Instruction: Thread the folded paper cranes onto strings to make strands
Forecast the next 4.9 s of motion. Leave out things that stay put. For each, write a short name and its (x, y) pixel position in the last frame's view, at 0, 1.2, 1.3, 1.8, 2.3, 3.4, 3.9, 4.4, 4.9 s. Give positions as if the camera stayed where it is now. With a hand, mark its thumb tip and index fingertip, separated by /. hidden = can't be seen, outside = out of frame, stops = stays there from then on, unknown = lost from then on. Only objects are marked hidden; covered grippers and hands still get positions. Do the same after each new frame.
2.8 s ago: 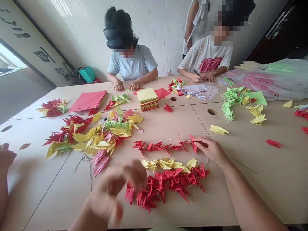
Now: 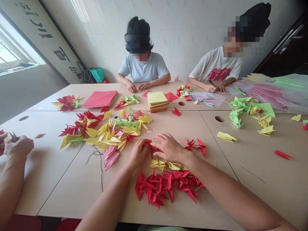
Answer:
short strand of red paper cranes: (185, 146) (182, 148) (183, 148) (186, 142) (178, 141) (175, 141) (176, 141) (178, 140) (179, 142)
left hand: (146, 146)/(150, 143) (166, 148)/(165, 140) (177, 150)/(175, 140) (190, 143)/(188, 133) (180, 132)/(185, 131) (178, 129)/(173, 127) (177, 129)/(174, 127) (179, 132)/(178, 131) (182, 135)/(180, 132)
right hand: (154, 154)/(151, 146) (200, 145)/(199, 146) (198, 145)/(196, 146) (194, 137)/(185, 135) (188, 133)/(182, 131) (179, 136)/(178, 138) (186, 133)/(183, 135) (190, 129)/(190, 134) (190, 129)/(189, 133)

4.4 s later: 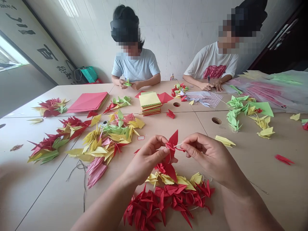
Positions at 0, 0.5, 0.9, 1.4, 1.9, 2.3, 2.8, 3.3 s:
short strand of red paper cranes: (168, 158) (169, 162) (168, 159) (174, 162) (169, 157) stops
left hand: (169, 148)/(169, 146) (174, 153)/(172, 147) (170, 153)/(167, 140) (176, 162)/(174, 148) (172, 153)/(173, 152) (169, 152)/(170, 152) stops
right hand: (183, 144)/(184, 149) (183, 145)/(182, 148) (187, 142)/(185, 144) (180, 149)/(179, 152) (200, 143)/(200, 146) (220, 128)/(218, 129) (178, 155)/(172, 147) (178, 153)/(175, 152)

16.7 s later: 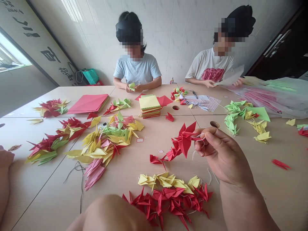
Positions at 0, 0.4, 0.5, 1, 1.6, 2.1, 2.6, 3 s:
short strand of red paper cranes: (177, 146) (170, 146) (171, 147) (162, 149) (168, 157) stops
right hand: (206, 133)/(200, 137) (196, 136)/(190, 140) (198, 136)/(193, 139) (185, 149)/(186, 153) (190, 154)/(188, 156) (185, 160)/(183, 158) (186, 157)/(186, 161) (184, 161)/(179, 155)

